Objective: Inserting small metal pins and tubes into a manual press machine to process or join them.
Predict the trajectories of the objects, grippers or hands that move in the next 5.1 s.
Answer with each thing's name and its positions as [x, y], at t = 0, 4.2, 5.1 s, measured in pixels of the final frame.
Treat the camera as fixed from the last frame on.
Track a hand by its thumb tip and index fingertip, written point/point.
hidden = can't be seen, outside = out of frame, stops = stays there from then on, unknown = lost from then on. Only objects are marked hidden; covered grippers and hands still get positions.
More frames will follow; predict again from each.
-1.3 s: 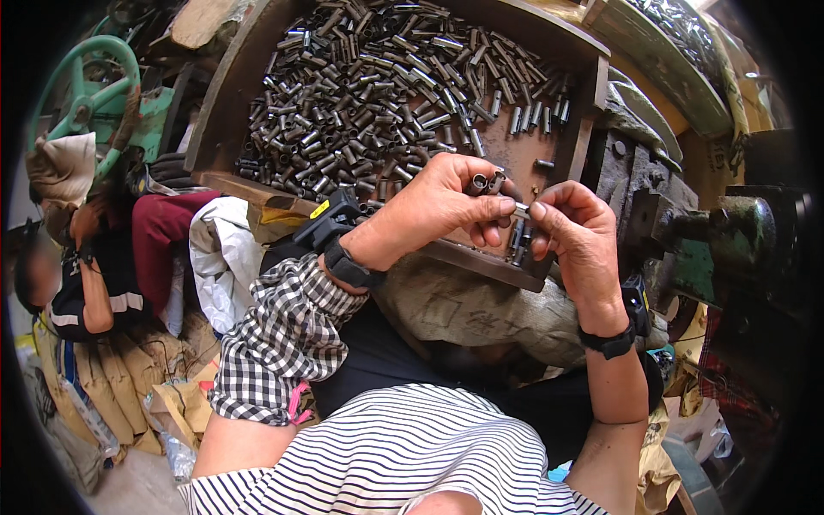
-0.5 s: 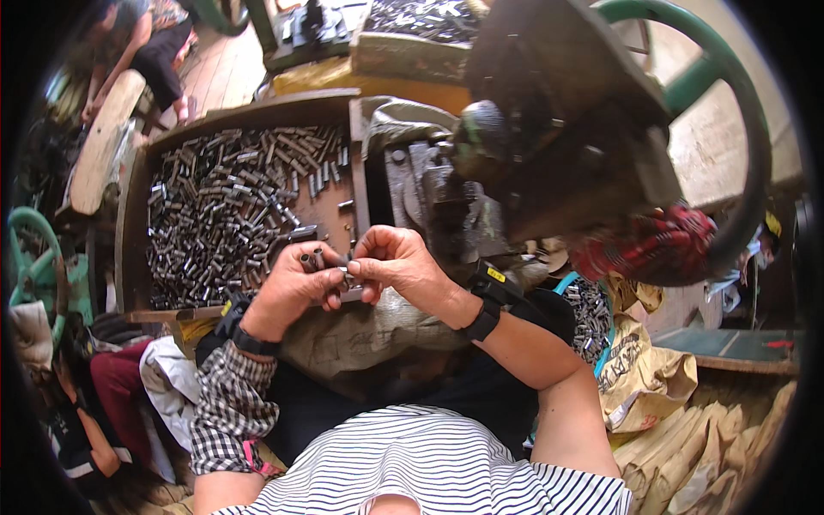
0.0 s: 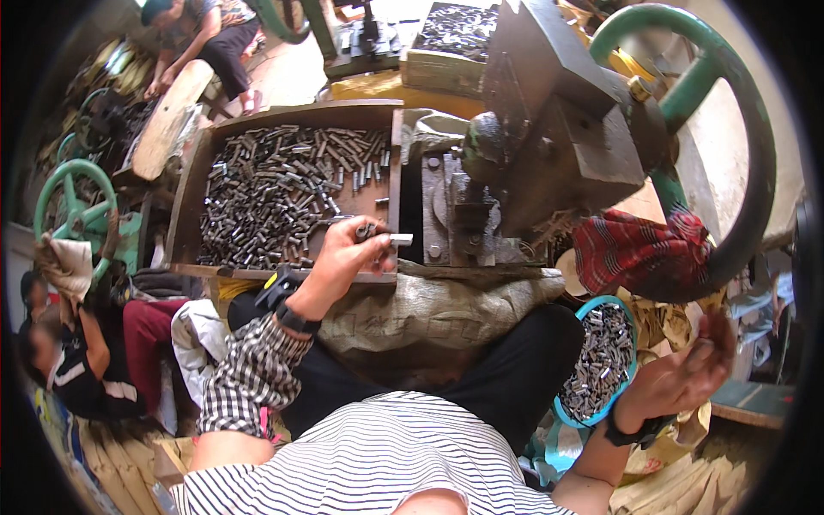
green press handwheel with red plaid cloth: [682, 174] [677, 272] [650, 265]
left hand: [386, 239]/[387, 234] [433, 183]/[437, 181] [265, 240]/[263, 228]
right hand: [712, 338]/[731, 319] [691, 243]/[703, 221] [350, 296]/[347, 282]

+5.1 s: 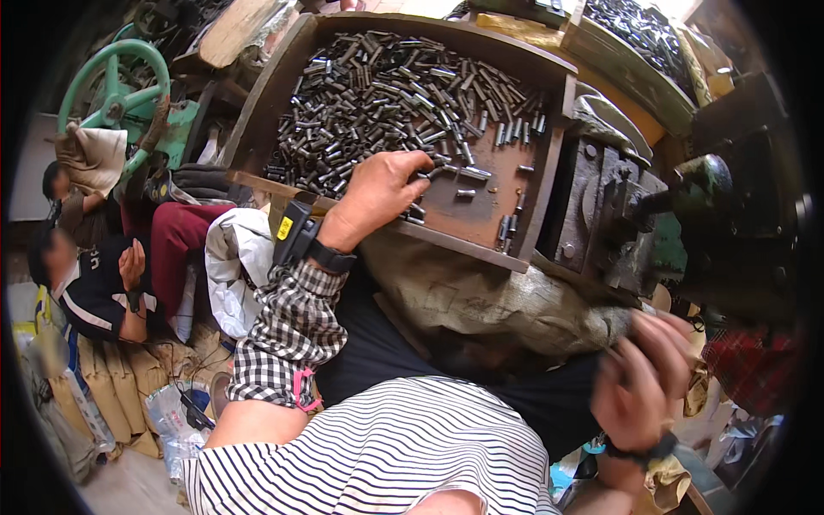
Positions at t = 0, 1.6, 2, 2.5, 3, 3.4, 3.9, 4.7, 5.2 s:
small steel tube: hidden [518, 188] [511, 186] [528, 188] [513, 182] [515, 188] [501, 194] [491, 175] [485, 165]
left hand: [427, 181]/[428, 163] [489, 173]/[500, 176] [498, 174]/[505, 174] [501, 175]/[505, 175] [499, 171]/[503, 172] [505, 183]/[507, 180] [500, 220]/[511, 192] [463, 182]/[461, 174] [502, 174]/[504, 177]
right hand: [610, 353]/[623, 341] [532, 191]/[533, 183] [531, 186]/[530, 182] [535, 184]/[532, 175] [533, 180]/[531, 184] [532, 183]/[533, 187] [502, 203]/[512, 207] [503, 205]/[499, 200] [526, 188]/[522, 188]

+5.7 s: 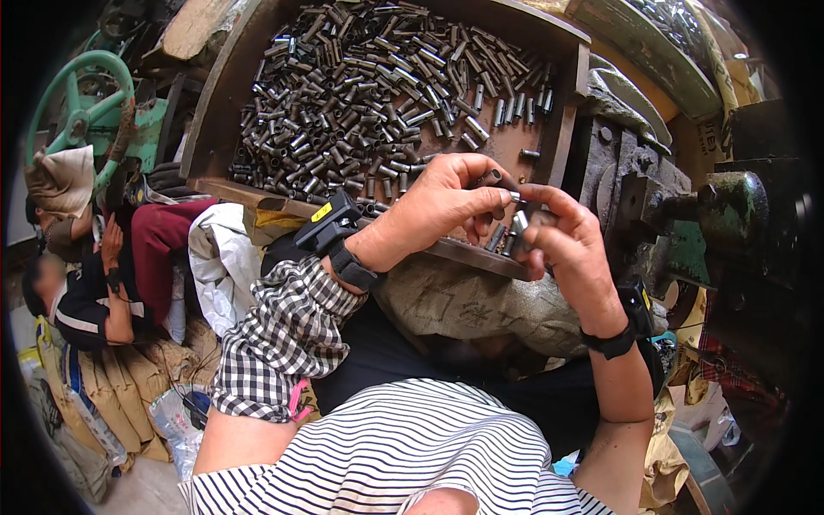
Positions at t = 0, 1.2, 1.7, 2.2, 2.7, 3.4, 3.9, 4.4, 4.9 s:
small steel tube: [488, 179] [499, 183] [427, 158] [356, 138] [406, 149] [479, 170] [486, 176] [490, 176] [479, 170]
small steel tube: [520, 224] [535, 204] [530, 199] [368, 138] [418, 151] [491, 175] [501, 181] [505, 179] [496, 170]
small steel tube: hidden hidden hidden hidden [472, 223] [516, 209] [531, 159] stops
left hand: [510, 198]/[516, 193] [520, 197]/[522, 195] [493, 224]/[536, 189] [379, 150]/[382, 138] [410, 172]/[400, 161] [498, 191]/[506, 185] [509, 196]/[509, 191] [517, 197]/[516, 193] [509, 185]/[512, 183]
right hand: [524, 234]/[518, 210] [560, 192]/[549, 209] [531, 202]/[523, 217] [462, 133]/[468, 126] [483, 234]/[498, 225] [529, 223]/[525, 218] [545, 214]/[546, 207] [562, 201]/[555, 201] [562, 200]/[556, 200]

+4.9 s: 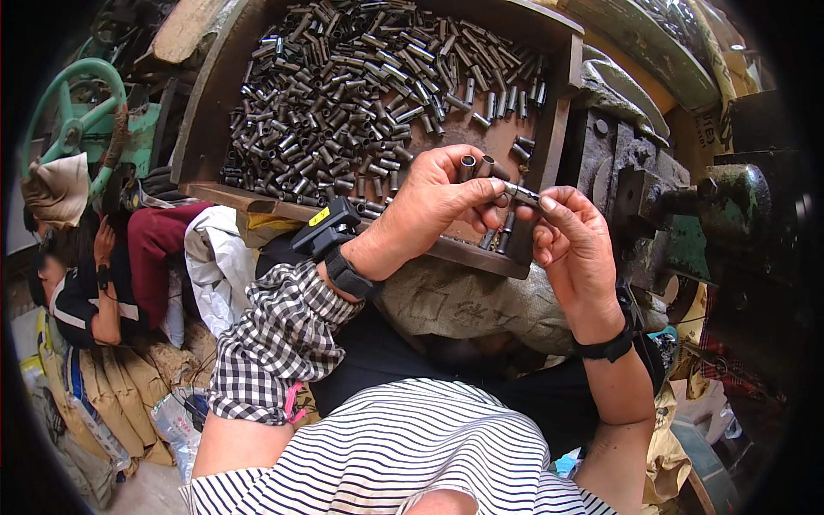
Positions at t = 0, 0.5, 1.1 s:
small steel tube: [466, 167] [514, 204] [622, 217]
small steel tube: [484, 167] [529, 206] [627, 223]
small steel tube: [524, 194] [550, 219] [642, 244]
left hand: [498, 183]/[501, 180] [542, 227]/[536, 221] [637, 236]/[627, 227]
right hand: [555, 197]/[549, 197] [576, 211]/[573, 213] [659, 246]/[658, 244]

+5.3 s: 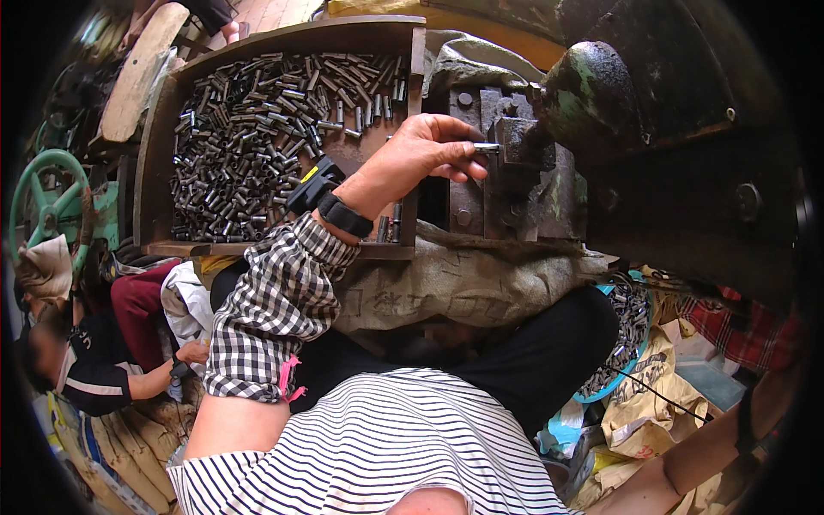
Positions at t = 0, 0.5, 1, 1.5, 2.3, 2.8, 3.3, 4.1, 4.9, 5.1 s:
green press handwheel with red plaid cloth: hidden [736, 306] [656, 305] stops
small steel tube: hidden hidden hidden hidden hidden hidden [308, 203] [325, 201] [321, 193] [317, 198]
left hand: [473, 146]/[480, 140] [504, 151]/[499, 149] [322, 231]/[317, 218] [309, 240]/[307, 230] [189, 215]/[178, 207] [265, 217]/[256, 207] [284, 207]/[279, 199] [302, 208]/[306, 190] [301, 196]/[308, 189] [293, 190]/[306, 186]

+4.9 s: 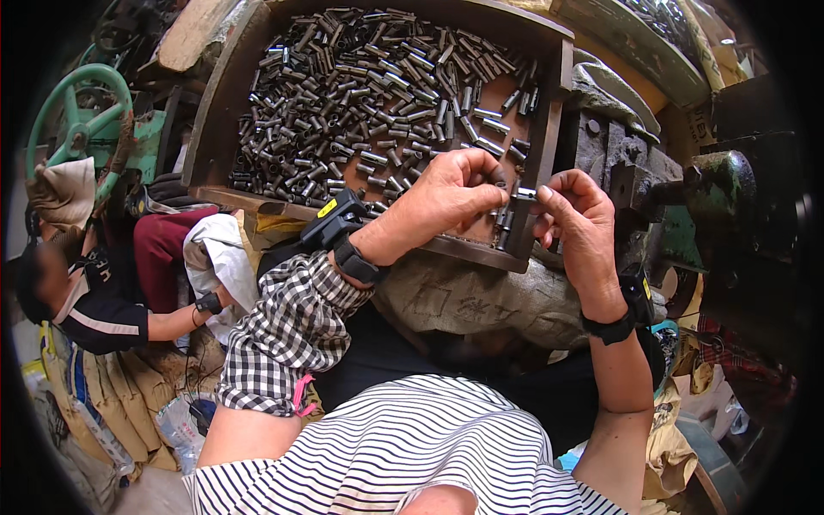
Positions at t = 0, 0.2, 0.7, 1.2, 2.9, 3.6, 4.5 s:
small steel tube: [525, 194] [520, 198] [521, 191] [522, 203] hidden [484, 172] [490, 166]
small steel tube: hidden hidden hidden hidden [485, 175] [518, 208] [530, 187]
left hand: [501, 189]/[505, 183] [494, 178]/[505, 178] [498, 178]/[508, 179] [508, 189]/[520, 188] [438, 216]/[445, 204] [497, 191]/[493, 179] [510, 182]/[514, 178]
right hand: [546, 189]/[546, 191] [539, 194]/[538, 195] [545, 186]/[540, 192] [543, 192]/[541, 196] [488, 180]/[497, 168] [534, 196]/[533, 192] [552, 182]/[549, 184]

